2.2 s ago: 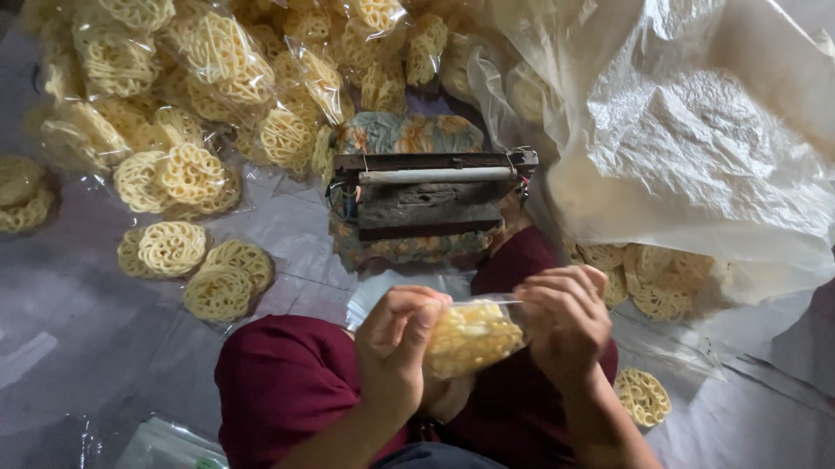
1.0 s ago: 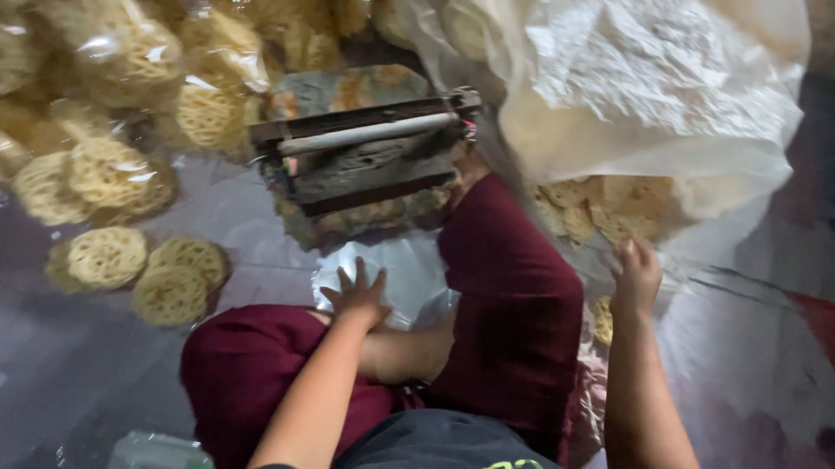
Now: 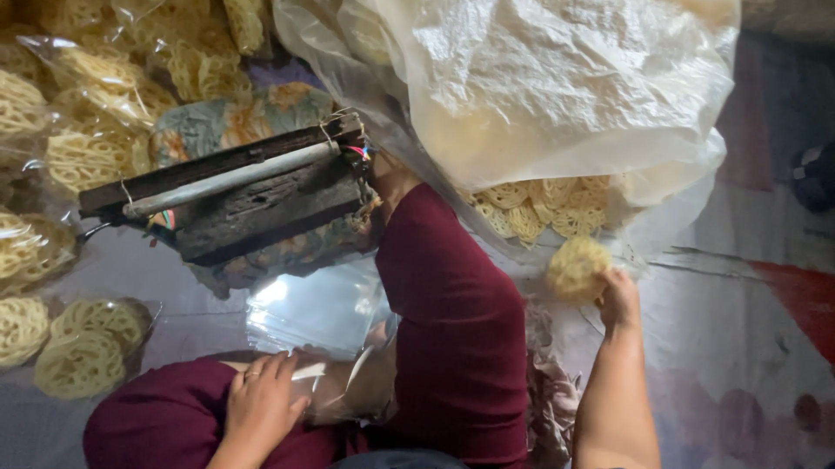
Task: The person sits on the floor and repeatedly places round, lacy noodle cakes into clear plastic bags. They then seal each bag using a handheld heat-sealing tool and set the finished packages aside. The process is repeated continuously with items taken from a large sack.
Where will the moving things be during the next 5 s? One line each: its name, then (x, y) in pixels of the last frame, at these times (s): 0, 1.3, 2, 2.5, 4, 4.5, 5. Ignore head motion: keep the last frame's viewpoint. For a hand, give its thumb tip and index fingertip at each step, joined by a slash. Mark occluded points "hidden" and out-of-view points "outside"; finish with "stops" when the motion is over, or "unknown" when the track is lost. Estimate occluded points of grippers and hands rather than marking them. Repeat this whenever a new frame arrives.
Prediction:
round lacy noodle cakes: (578, 270) (545, 256) outside outside outside outside outside
clear plastic bag: (337, 384) (280, 415) (325, 388) (281, 379) (387, 394) (359, 449) (346, 467)
left hand: (307, 402)/(300, 359) (216, 392)/(240, 360) (283, 393)/(294, 368) (321, 394)/(325, 355) (369, 446)/(353, 386) (348, 432)/(367, 401) outside/(335, 373)
right hand: (593, 272)/(596, 264) (567, 247)/(560, 240) outside/(417, 431) (395, 434)/(374, 385) (430, 317)/(430, 300) (393, 402)/(400, 393) (405, 402)/(393, 372)

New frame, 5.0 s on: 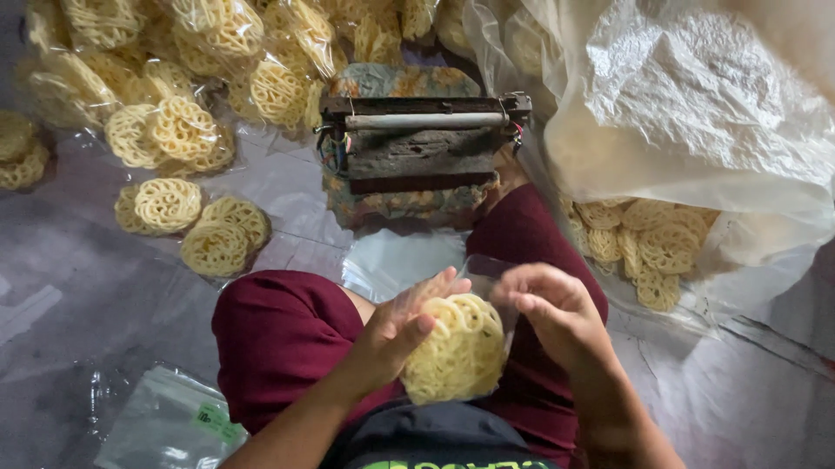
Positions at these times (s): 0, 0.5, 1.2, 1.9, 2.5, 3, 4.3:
round lacy noodle cakes: (454, 348) (464, 317) (452, 273) (441, 211) (433, 224) (433, 310) hidden
clear plastic bag: (457, 339) (468, 321) (445, 282) (438, 213) (434, 220) (441, 307) hidden
left hand: (430, 316)/(454, 273) (414, 323)/(424, 322) (396, 271)/(404, 264) (386, 161)/(388, 167) (393, 169)/(397, 173) (377, 294)/(389, 294) (398, 311)/(392, 282)
right hand: (522, 298)/(507, 281) (539, 321)/(532, 327) (508, 273)/(504, 275) (483, 152)/(480, 159) (491, 174)/(488, 171) (560, 263)/(537, 273) (616, 285)/(644, 271)

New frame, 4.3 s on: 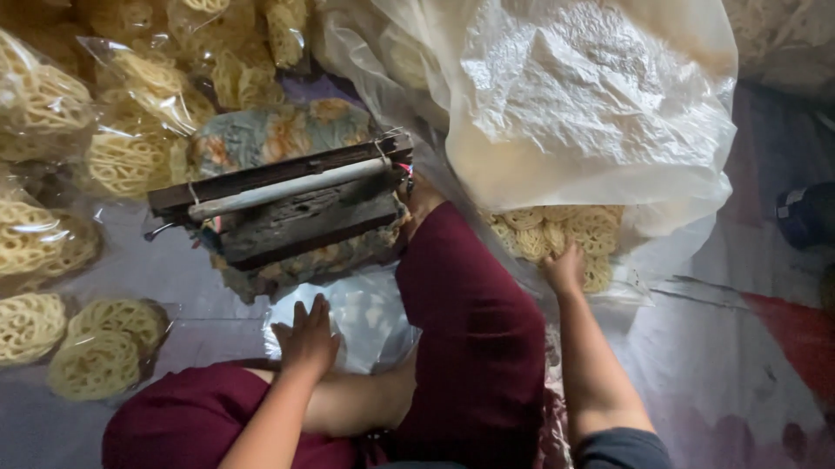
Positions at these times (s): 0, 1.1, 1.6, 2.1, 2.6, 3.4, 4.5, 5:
pair of round lacy noodle cakes: hidden (561, 258) (425, 412) (417, 439) (437, 460) (464, 279) (389, 323) (396, 315)
clear plastic bag: hidden (354, 333) (363, 311) (355, 363) (362, 338) (337, 335) (358, 363) (367, 355)
left hand: (338, 334)/(327, 306) (325, 334)/(320, 303) (345, 340)/(341, 330) (323, 369)/(332, 363) (332, 363)/(336, 307) (297, 344)/(310, 326) (337, 359)/(353, 319) (384, 367)/(389, 326)
right hand: (546, 254)/(567, 235) (579, 260)/(583, 253) (483, 398)/(449, 378) (482, 417)/(438, 405) (492, 440)/(451, 428) (507, 290)/(491, 268) (402, 358)/(399, 334) (393, 365)/(395, 319)

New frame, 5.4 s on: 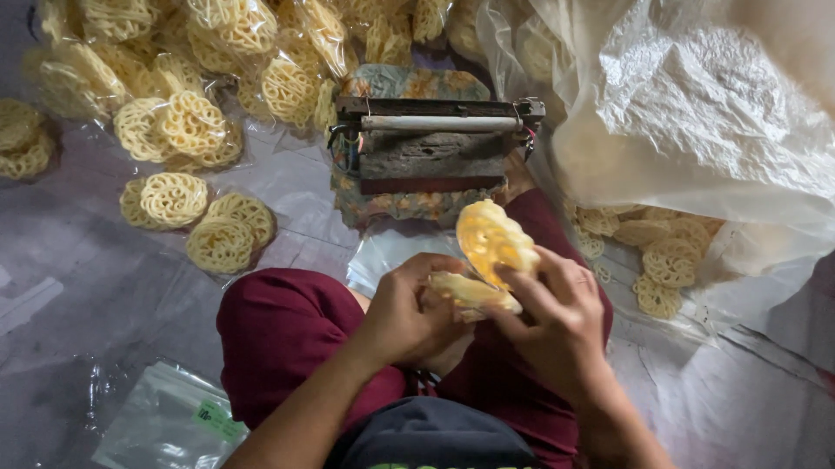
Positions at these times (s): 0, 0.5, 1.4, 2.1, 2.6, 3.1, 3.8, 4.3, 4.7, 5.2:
pair of round lacy noodle cakes: (487, 261) (430, 269) (448, 345) (446, 361) (461, 330) (463, 321) (476, 293) (452, 281) (449, 219) (452, 218)
clear plastic bag: (463, 302) (433, 282) (448, 341) (446, 360) (471, 321) (474, 315) (478, 295) (452, 287) (448, 219) (452, 216)
left hand: (452, 305)/(462, 267) (431, 294)/(444, 261) (431, 349)/(446, 334) (444, 350)/(458, 322) (458, 360)/(455, 287) (452, 318)/(458, 294) (415, 286)/(417, 293) (402, 287)/(408, 277) (409, 170)/(413, 179) (403, 159)/(405, 164)
right hand: (498, 296)/(505, 272) (479, 309)/(461, 315) (479, 342)/(484, 335) (473, 344)/(465, 316) (529, 303)/(521, 270) (537, 309)/(531, 308) (552, 296)/(554, 310) (514, 296)/(510, 294) (510, 167)/(506, 163) (499, 155)/(498, 158)

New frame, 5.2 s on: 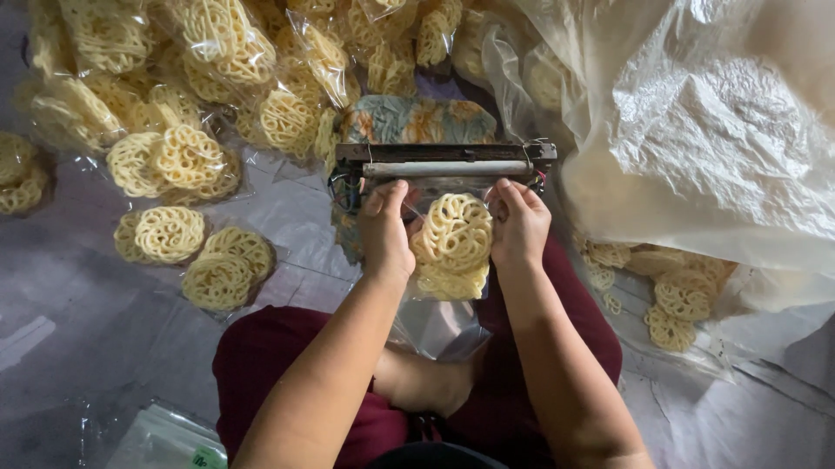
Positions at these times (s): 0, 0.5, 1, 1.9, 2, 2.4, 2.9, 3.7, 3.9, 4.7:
pair of round lacy noodle cakes: (453, 244) (451, 267) (474, 352) hidden hidden hidden hidden hidden hidden hidden
clear plastic bag: (453, 241) (454, 261) (477, 346) hidden hidden hidden hidden hidden hidden hidden
pair of round lacy noodle cakes: hidden hidden hidden hidden hidden hidden (639, 305) (653, 314) (734, 344) (529, 373)
clear plastic bag: hidden hidden hidden hidden hidden (413, 326) (492, 407) (499, 370) (521, 358) (465, 354)
left hand: (403, 185)/(405, 189) (422, 220)/(423, 219) (397, 320)/(397, 308) (415, 334)/(409, 294) (410, 334)/(406, 292) (387, 307)/(392, 289) (483, 419)/(472, 414) (458, 357)/(459, 336) (450, 343)/(442, 309) (464, 341)/(477, 292)
right hand: (502, 178)/(500, 181) (515, 213)/(513, 201) (567, 335)/(550, 316) (626, 270)/(623, 260) (635, 275)/(638, 266) (629, 266)/(634, 268) (656, 314)/(662, 318) (664, 320)/(680, 313) (753, 367)/(756, 341) (576, 389)/(560, 351)

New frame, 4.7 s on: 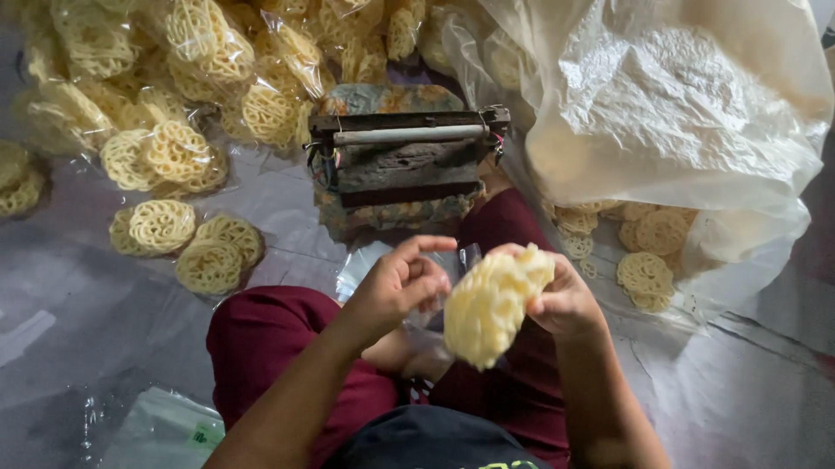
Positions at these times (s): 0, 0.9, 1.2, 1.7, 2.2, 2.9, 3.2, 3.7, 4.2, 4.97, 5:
pair of round lacy noodle cakes: (496, 302) (572, 229) (508, 268) (496, 275) (470, 308) (454, 274) (455, 271) (465, 300) (471, 296) (443, 383) (440, 383)
clear plastic bag: (441, 293) (403, 282) (397, 281) (398, 288) (406, 298) (405, 273) (424, 294) (452, 321) (465, 325) (443, 383) (440, 383)
left hand: (438, 279)/(449, 241) (383, 278)/(361, 241) (386, 283)/(364, 235) (387, 291)/(404, 237) (399, 274)/(408, 268) (420, 291)/(433, 254) (430, 299)/(452, 245) (449, 294)/(442, 294) (453, 346)/(453, 296) (441, 362)/(466, 333) (440, 358)/(463, 330)
right hand: (536, 310)/(521, 281) (599, 245)/(603, 209) (535, 278)/(538, 246) (515, 294)/(520, 277) (487, 330)/(493, 299) (449, 304)/(455, 268) (462, 305)/(473, 287) (470, 310)/(470, 287) (508, 266)/(498, 253) (496, 352)/(463, 342) (487, 353)/(461, 337)

